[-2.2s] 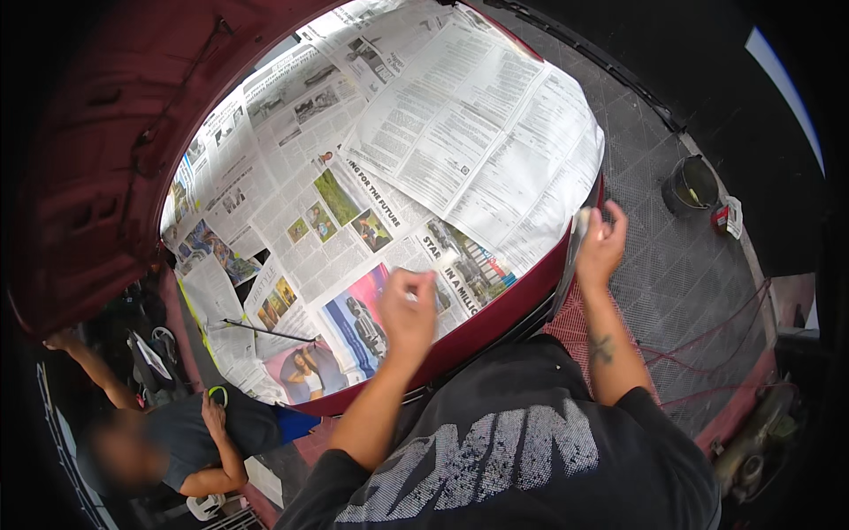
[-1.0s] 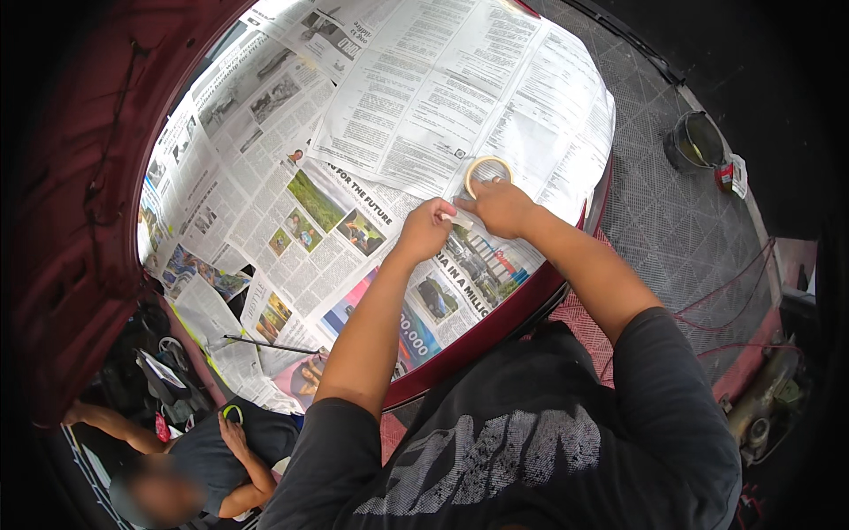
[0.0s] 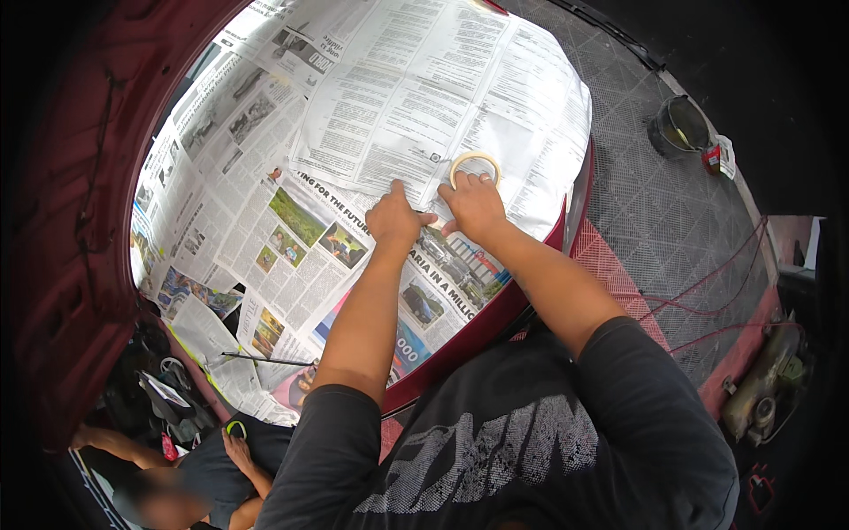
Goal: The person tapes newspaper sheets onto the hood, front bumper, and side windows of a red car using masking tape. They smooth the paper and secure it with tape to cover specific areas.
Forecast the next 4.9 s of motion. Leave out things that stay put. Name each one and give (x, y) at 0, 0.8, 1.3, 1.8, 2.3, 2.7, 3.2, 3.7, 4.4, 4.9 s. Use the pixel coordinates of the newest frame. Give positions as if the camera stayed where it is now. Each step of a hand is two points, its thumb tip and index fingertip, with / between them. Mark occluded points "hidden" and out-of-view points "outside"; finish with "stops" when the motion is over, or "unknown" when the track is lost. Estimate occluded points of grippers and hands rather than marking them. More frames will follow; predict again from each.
cream masking tape roll: (474, 171) (494, 288) (488, 330) (479, 337) (449, 345) (437, 319) (430, 303) (434, 314) (438, 327) (433, 331)
left hand: (432, 218)/(403, 195) (493, 314)/(486, 285) (484, 355)/(469, 331) (478, 359)/(461, 348) (432, 349)/(427, 343) (424, 331)/(428, 329) (434, 324)/(416, 301) (419, 332)/(415, 311) (412, 344)/(408, 337) (413, 346)/(410, 345)
right hand: (447, 226)/(446, 195) (501, 314)/(509, 244) (489, 354)/(478, 299) (483, 361)/(458, 311) (461, 362)/(420, 322) (455, 334)/(420, 294) (447, 325)/(422, 270) (451, 343)/(425, 282) (452, 358)/(426, 299) (442, 358)/(417, 299)

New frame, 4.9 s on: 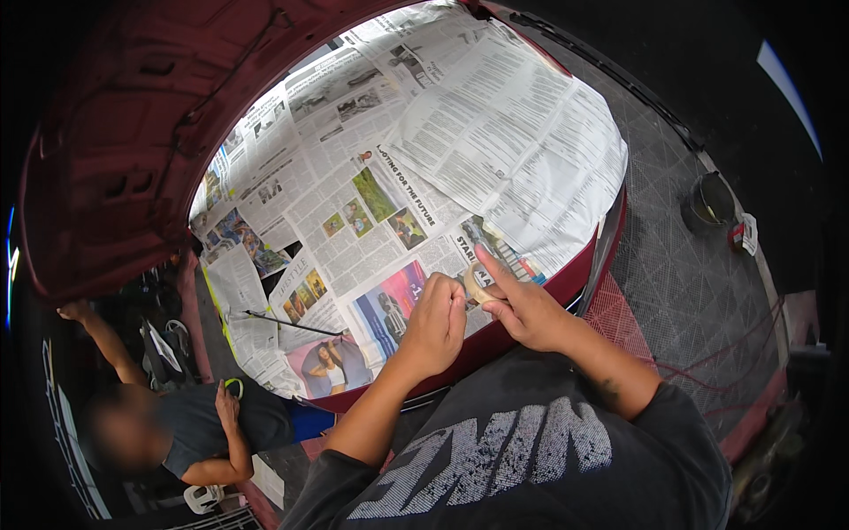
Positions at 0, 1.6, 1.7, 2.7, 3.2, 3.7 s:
cream masking tape roll: (483, 285) (489, 178) (491, 180) (483, 196) stops
short strip of masking tape: (464, 291) (447, 204) stops
left hand: (462, 298)/(459, 297) (448, 199)/(440, 184) (449, 200)/(440, 186) (451, 207)/(450, 191) (448, 204)/(463, 179) (424, 195)/(418, 176)
right hand: (484, 312)/(478, 249) (462, 212)/(456, 185) (463, 213)/(458, 188) (464, 220)/(458, 213) stops

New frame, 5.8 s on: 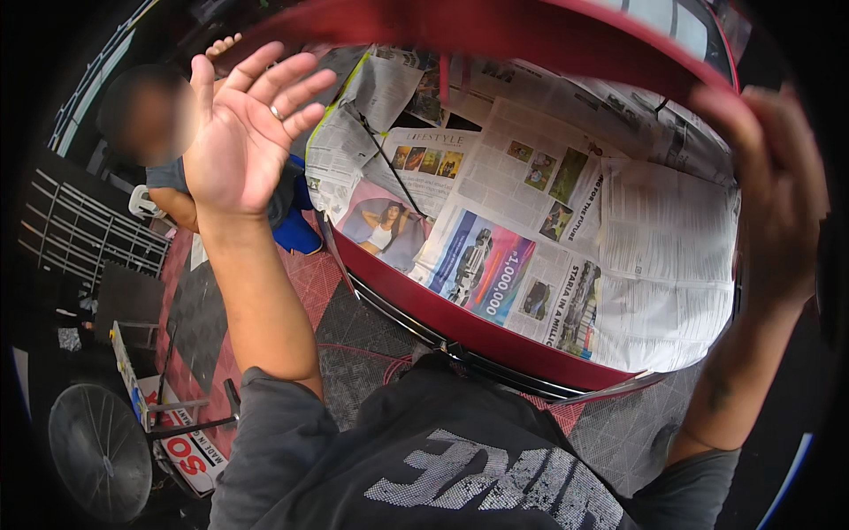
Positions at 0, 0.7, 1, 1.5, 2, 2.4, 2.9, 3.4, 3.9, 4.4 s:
cream masking tape roll: hidden (591, 372) (603, 455) (573, 463) (629, 387) (612, 367) (601, 369) (575, 448) (567, 464) (556, 456)
red car hood: hidden (499, 184) (502, 197) (502, 197) (513, 197) (514, 201) (512, 209) (525, 176) stops
left hand: (193, 73)/(272, 53) (382, 258)/(394, 263) (399, 276)/(407, 277) (391, 291)/(396, 290) (368, 225)/(351, 212) (392, 229)/(369, 215) (395, 234)/(371, 222) (393, 290)/(371, 262) (406, 298)/(381, 267) (402, 300)/(385, 265)

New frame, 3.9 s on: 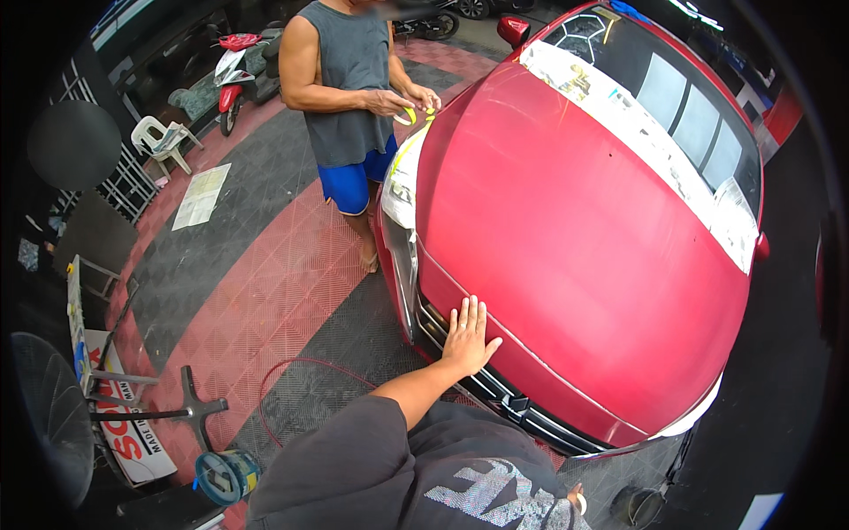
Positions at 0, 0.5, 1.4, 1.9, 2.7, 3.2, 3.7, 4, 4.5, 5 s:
cream masking tape roll: (581, 502) (575, 495) outside outside outside outside outside (645, 508) (633, 516) hidden
left hand: (500, 339)/(480, 303) (498, 341)/(487, 302) (512, 373)/(521, 336) (512, 401)/(506, 365) (532, 452)/(532, 422) (610, 438)/(624, 418) (626, 441)/(631, 427) (614, 483)/(611, 470) (574, 499)/(562, 492) (574, 524)/(565, 517)
right hand: (556, 478)/(576, 474) (555, 477)/(576, 474) (479, 519)/(478, 515) outside outside outside outside (640, 499)/(637, 496) (628, 508)/(624, 506) (639, 520)/(642, 511)

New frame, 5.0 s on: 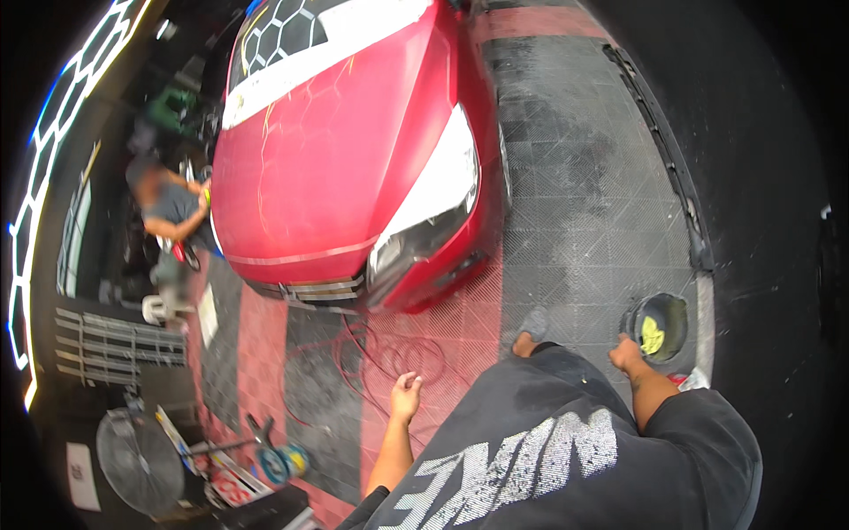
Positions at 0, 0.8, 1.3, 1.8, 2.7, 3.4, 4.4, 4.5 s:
cream masking tape roll: hidden hidden hidden (617, 284) (458, 124) (482, 108) hidden hidden
left hand: (421, 381)/(415, 376) (482, 440)/(477, 440) (492, 380)/(480, 379) (462, 206)/(436, 190) (454, 188)/(423, 179) (407, 249)/(387, 241) (462, 188)/(442, 163) (463, 187)/(442, 162)
right hand: (617, 352)/(622, 336) (629, 328)/(629, 313) (679, 352)/(678, 352) (604, 267)/(608, 267) (451, 158)/(443, 151) (466, 140)/(460, 127) (461, 160)/(468, 170) (461, 158)/(468, 169)

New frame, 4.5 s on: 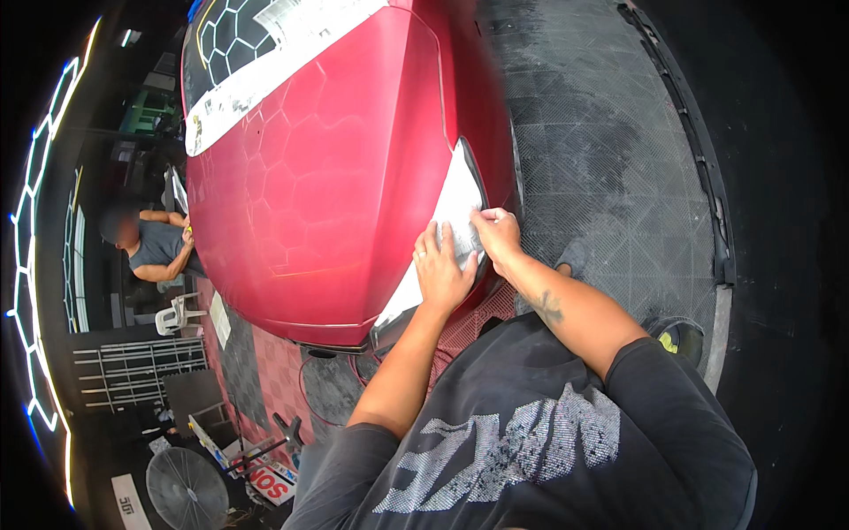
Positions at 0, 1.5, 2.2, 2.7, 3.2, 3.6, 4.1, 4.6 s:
cream masking tape roll: hidden (545, 242) (574, 247) (526, 239) (536, 255) (528, 262) (529, 271) (604, 208)
short strip of masking tape: hidden hidden hidden hidden hidden hidden (500, 278) (426, 257)
left hand: (472, 256)/(444, 224) (498, 258)/(468, 212) (510, 241)/(477, 204) (521, 264)/(506, 243) (536, 281)/(518, 262) (513, 276)/(507, 265) (503, 279)/(499, 278) (439, 249)/(434, 257)
right hand: (468, 211)/(477, 217) (533, 231)/(551, 217) (576, 265)/(574, 260) (541, 262)/(541, 246) (543, 281)/(537, 270) (536, 288)/(528, 272) (515, 278)/(508, 242) (597, 198)/(601, 192)

